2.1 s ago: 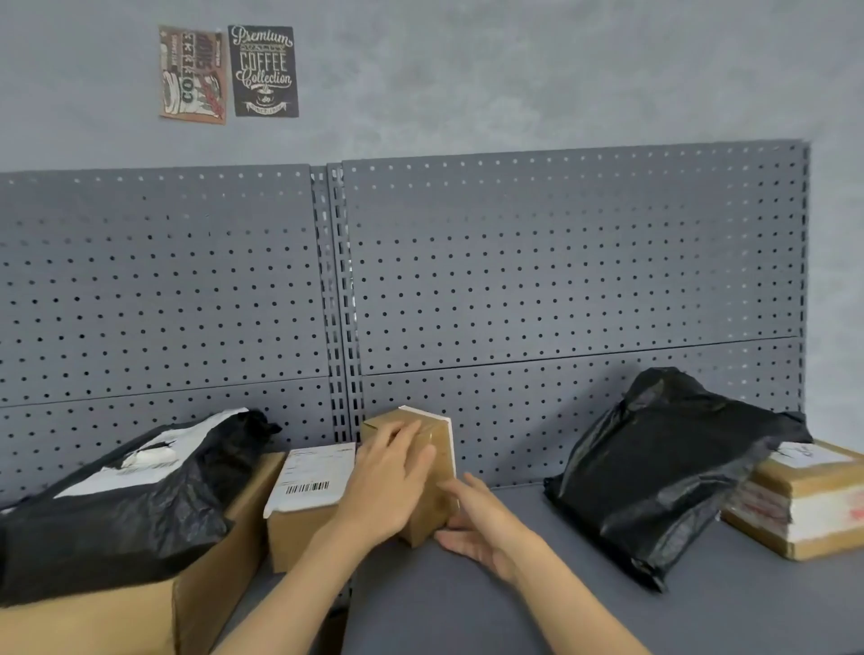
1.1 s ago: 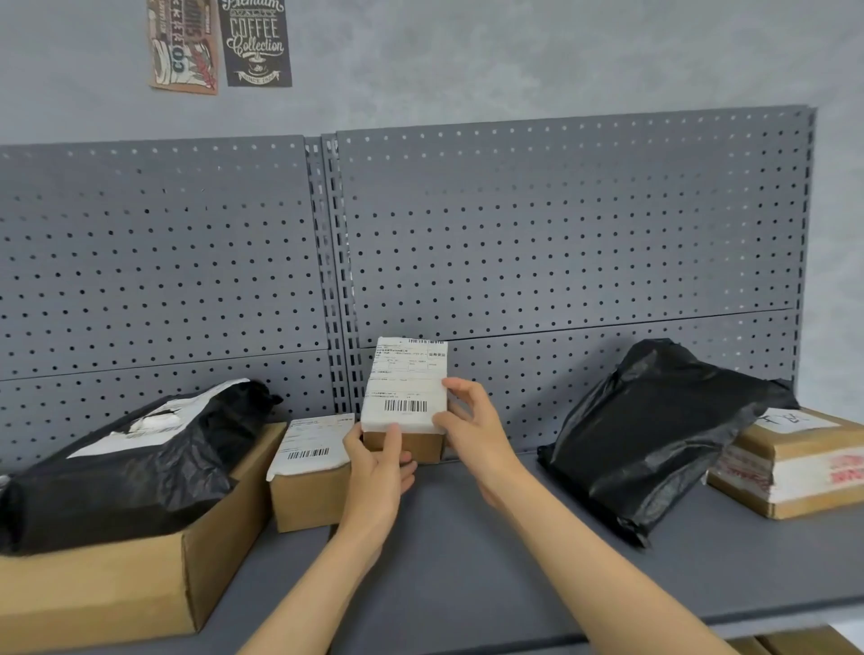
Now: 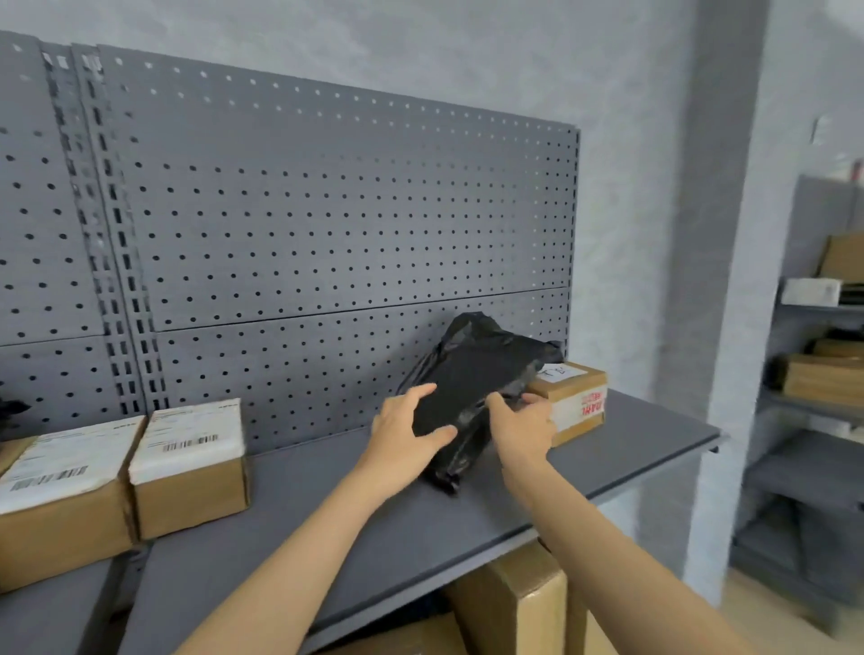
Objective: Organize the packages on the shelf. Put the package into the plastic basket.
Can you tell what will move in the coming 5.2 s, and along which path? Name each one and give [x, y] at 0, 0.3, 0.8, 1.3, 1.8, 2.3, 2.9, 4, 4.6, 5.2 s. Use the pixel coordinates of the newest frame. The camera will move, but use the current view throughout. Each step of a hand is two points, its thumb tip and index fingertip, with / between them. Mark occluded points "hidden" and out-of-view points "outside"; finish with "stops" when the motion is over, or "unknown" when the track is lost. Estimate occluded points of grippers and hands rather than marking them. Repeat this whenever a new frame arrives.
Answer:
black plastic mailer bag: [473, 385] [455, 366] [325, 344] [320, 404] [335, 459] [319, 460] [319, 460] [319, 460] hidden hidden
small cardboard box with red-printed white tape: [570, 398] [570, 398] [570, 398] [570, 398] [570, 398] [570, 398] [571, 330] [515, 343] [747, 373] hidden
left hand: [455, 422]/[439, 378] [476, 431]/[445, 366] [328, 402]/[308, 353] [315, 440]/[297, 399] [334, 449]/[303, 394] [506, 416]/[472, 369] [538, 361]/[519, 321] [524, 402]/[495, 364] [727, 432]/[736, 375] unknown
right hand: [491, 396]/[523, 399] [445, 395]/[446, 392] [392, 391]/[412, 356] [378, 421]/[383, 401] [391, 430]/[405, 416] [577, 360]/[612, 352] [599, 334]/[588, 310] [529, 333]/[518, 320] [733, 394]/[793, 340] unknown

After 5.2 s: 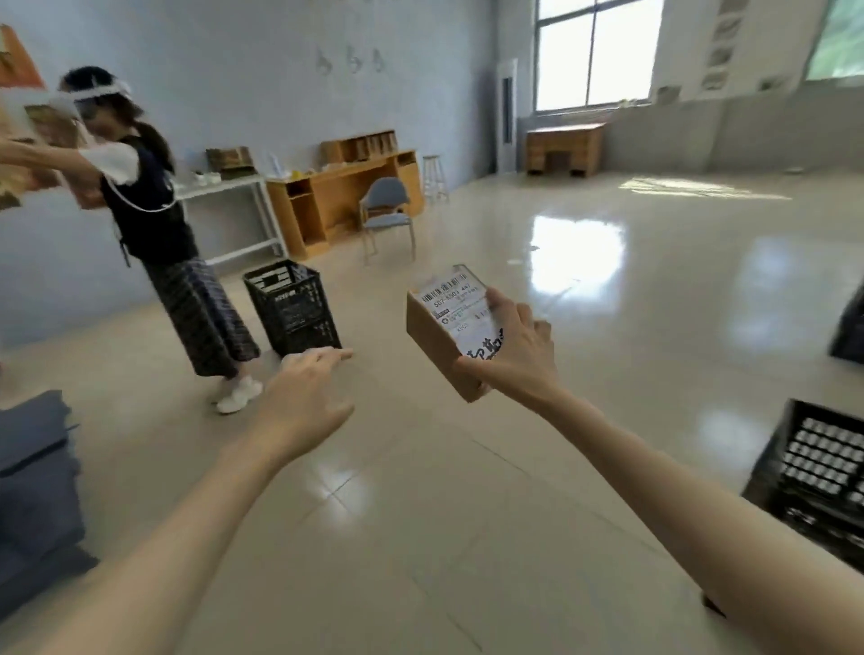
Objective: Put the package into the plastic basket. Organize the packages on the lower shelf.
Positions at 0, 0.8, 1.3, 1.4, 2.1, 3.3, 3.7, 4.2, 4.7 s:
small cardboard box with red-printed white tape: [456, 328] outside outside outside outside hidden hidden hidden hidden
left hand: [347, 398]/[351, 346] outside outside outside outside [648, 479]/[617, 456] outside unknown
right hand: [454, 355]/[488, 287] outside outside outside outside [686, 447]/[656, 419] [407, 622]/[351, 585] outside unknown

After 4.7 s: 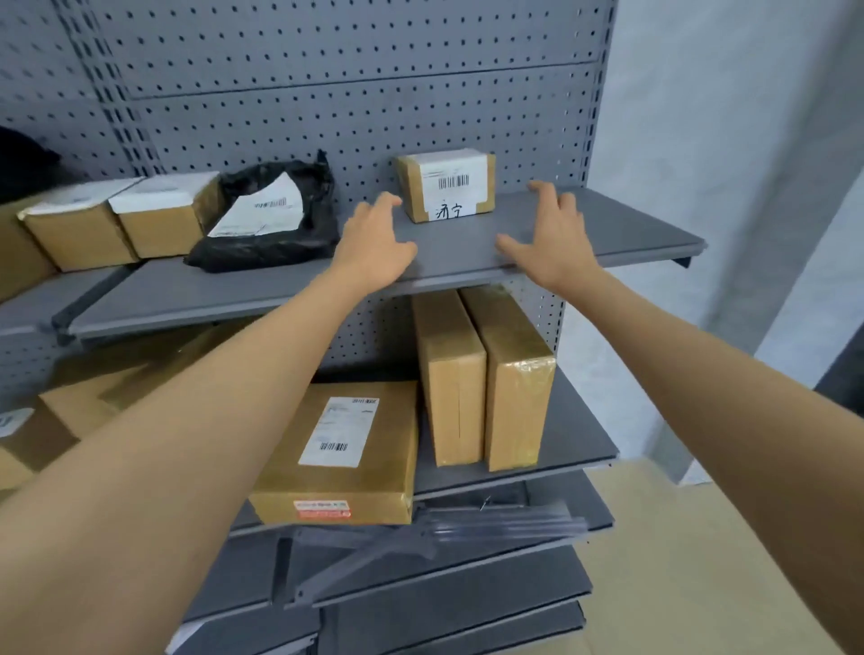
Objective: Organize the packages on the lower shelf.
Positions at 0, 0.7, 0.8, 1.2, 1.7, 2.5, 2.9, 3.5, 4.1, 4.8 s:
small cardboard box with wraparound handwritten label: [447, 185] [425, 145] [411, 145] [375, 187] [376, 182] hidden hidden hidden hidden hidden
small oblong cardboard box with shipping label: [20, 439] [20, 439] [20, 439] [20, 439] [20, 439] [20, 439] [20, 439] [20, 439] [14, 432] outside
left hand: [409, 245]/[399, 200] [408, 167]/[380, 137] [391, 177]/[364, 138] [363, 193]/[341, 177] [407, 210]/[380, 160] outside outside outside outside outside
right hand: [500, 237]/[531, 185] [438, 178]/[472, 143] [424, 180]/[457, 137] [395, 193]/[418, 166] [427, 190]/[449, 164] [68, 494]/[57, 449] outside outside outside/[18, 411] outside

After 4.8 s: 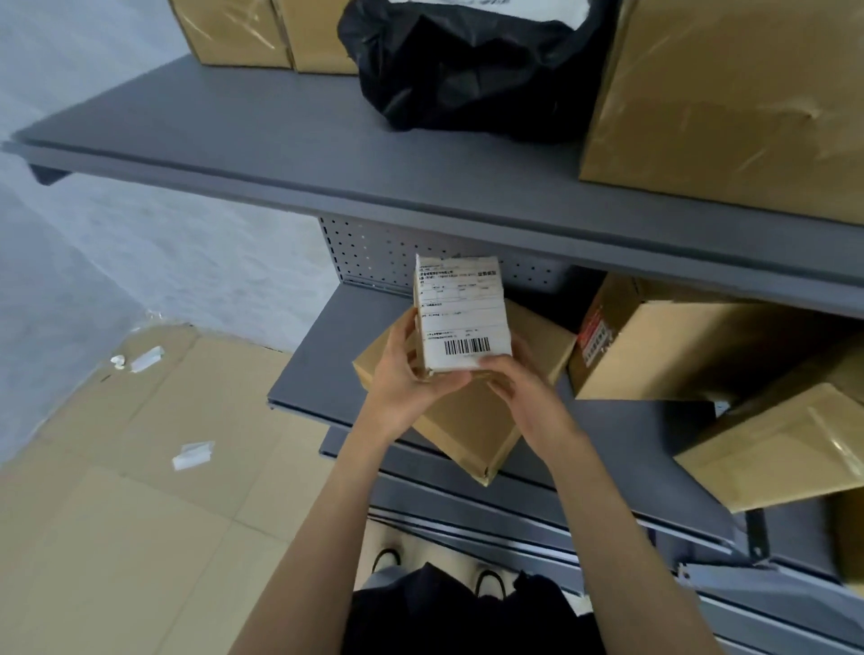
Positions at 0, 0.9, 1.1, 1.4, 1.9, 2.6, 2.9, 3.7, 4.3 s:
small oblong cardboard box with shipping label: [462, 315] [346, 297] [349, 304] [360, 300] stops
flat cardboard box with yellow-taped corners: [473, 398] [473, 398] [473, 398] [473, 398] [460, 364] [449, 359] [489, 370] [498, 416] [468, 435]
left hand: [472, 378]/[425, 309] [338, 333]/[330, 289] [349, 335]/[342, 304] [356, 330]/[340, 290] [402, 341]/[386, 339] [444, 339]/[440, 335] [488, 417]/[502, 389] [451, 420]/[420, 386] [417, 413]/[393, 399]
right hand: [478, 361]/[478, 332] [354, 323]/[371, 309] [334, 320]/[344, 303] [402, 311]/[423, 298] [459, 379]/[515, 376] [485, 340]/[490, 343] [514, 376]/[583, 348] [589, 428]/[629, 386] [540, 390]/[599, 376]

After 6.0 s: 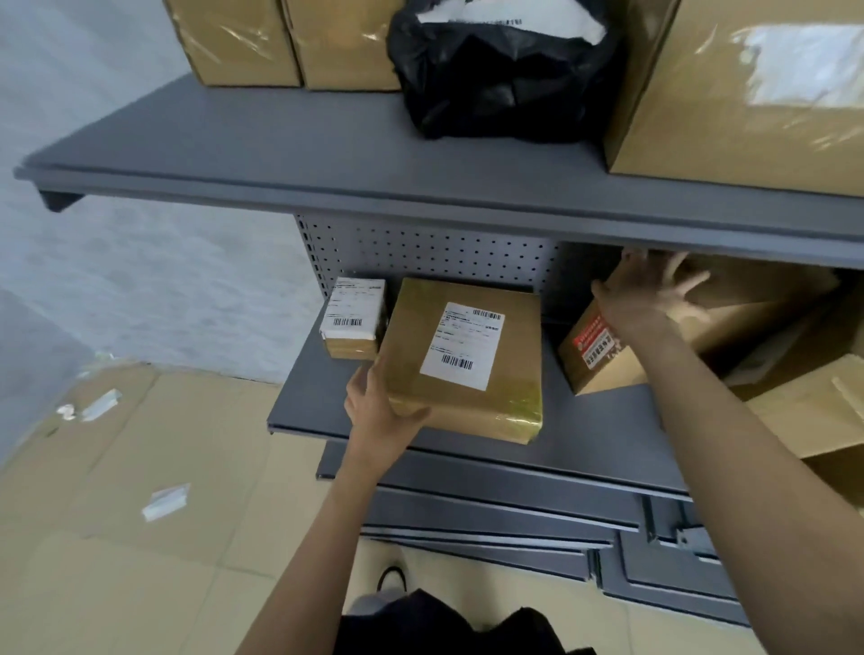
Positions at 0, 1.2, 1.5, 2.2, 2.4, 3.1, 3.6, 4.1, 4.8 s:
flat cardboard box with yellow-taped corners: [463, 358] [430, 414] stops
flat cardboard box with red side sticker: [661, 317] [687, 434] [714, 387] [582, 368] [532, 360] [454, 316] [426, 320] stops
flat cardboard box with slanted label: [810, 385] [810, 385] [810, 385] [810, 385] [810, 385] [810, 385] [755, 383] [689, 372] [615, 377]
left hand: [432, 408]/[386, 352] [648, 509]/[597, 472] [680, 456]/[601, 403] [522, 400]/[505, 363] [469, 379]/[464, 347] [404, 328]/[393, 307] [716, 422]/[662, 382] [713, 437]/[664, 408] [621, 430]/[565, 390]
right hand: [599, 282]/[639, 247] [823, 492]/[842, 468] [844, 494]/[863, 484] [743, 445]/[756, 454] [639, 445]/[658, 427] [550, 393]/[579, 358] outside [849, 440]/outside [706, 440]/[719, 408]

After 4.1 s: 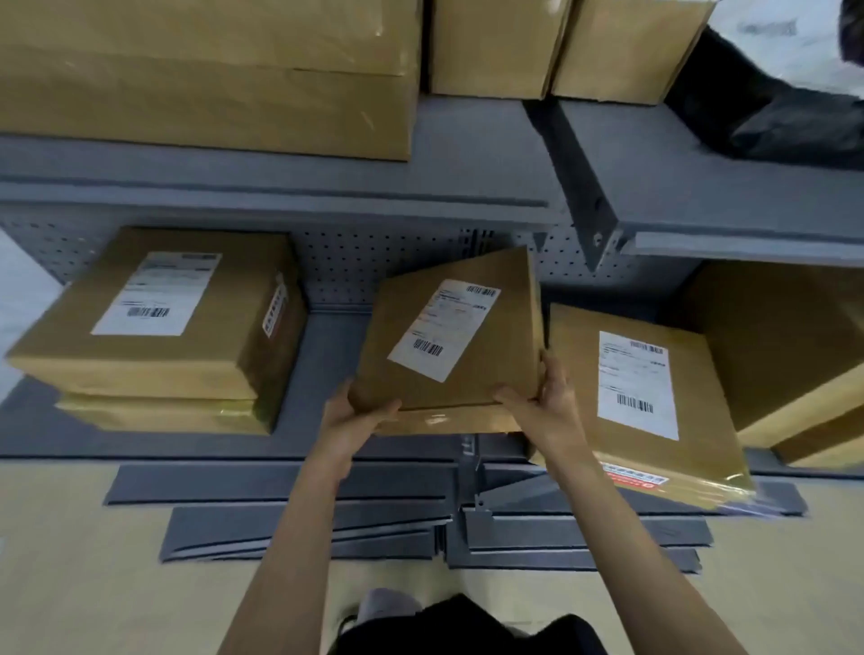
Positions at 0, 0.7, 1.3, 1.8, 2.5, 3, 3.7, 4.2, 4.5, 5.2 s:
flat cardboard box with slanted label: [450, 344] [374, 354] [368, 350] stops
flat taped cardboard box with red side sticker: [641, 398] [641, 398] [634, 393] [627, 395] [583, 353] [588, 354] [643, 369] stops
flat cardboard box with handwritten note: [783, 344] [783, 344] [783, 344] [783, 344] [783, 344] [783, 344] [790, 354] [769, 340] [707, 384] [670, 389]
left hand: [402, 402]/[377, 380] [334, 408]/[289, 375] [496, 384]/[472, 342] [592, 436]/[550, 395] [532, 414]/[475, 365] [529, 400]/[482, 350] [785, 384]/[752, 323] outside/[807, 294] [779, 425]/[686, 361] [722, 499]/[660, 396]
right hand: [490, 388]/[535, 350] [416, 406]/[447, 374] [574, 367]/[600, 351] [666, 441]/[709, 437] [622, 415]/[647, 384] [627, 409]/[649, 382] [823, 367]/outside [808, 396]/outside [813, 455]/[795, 436] [788, 477]/[804, 434]

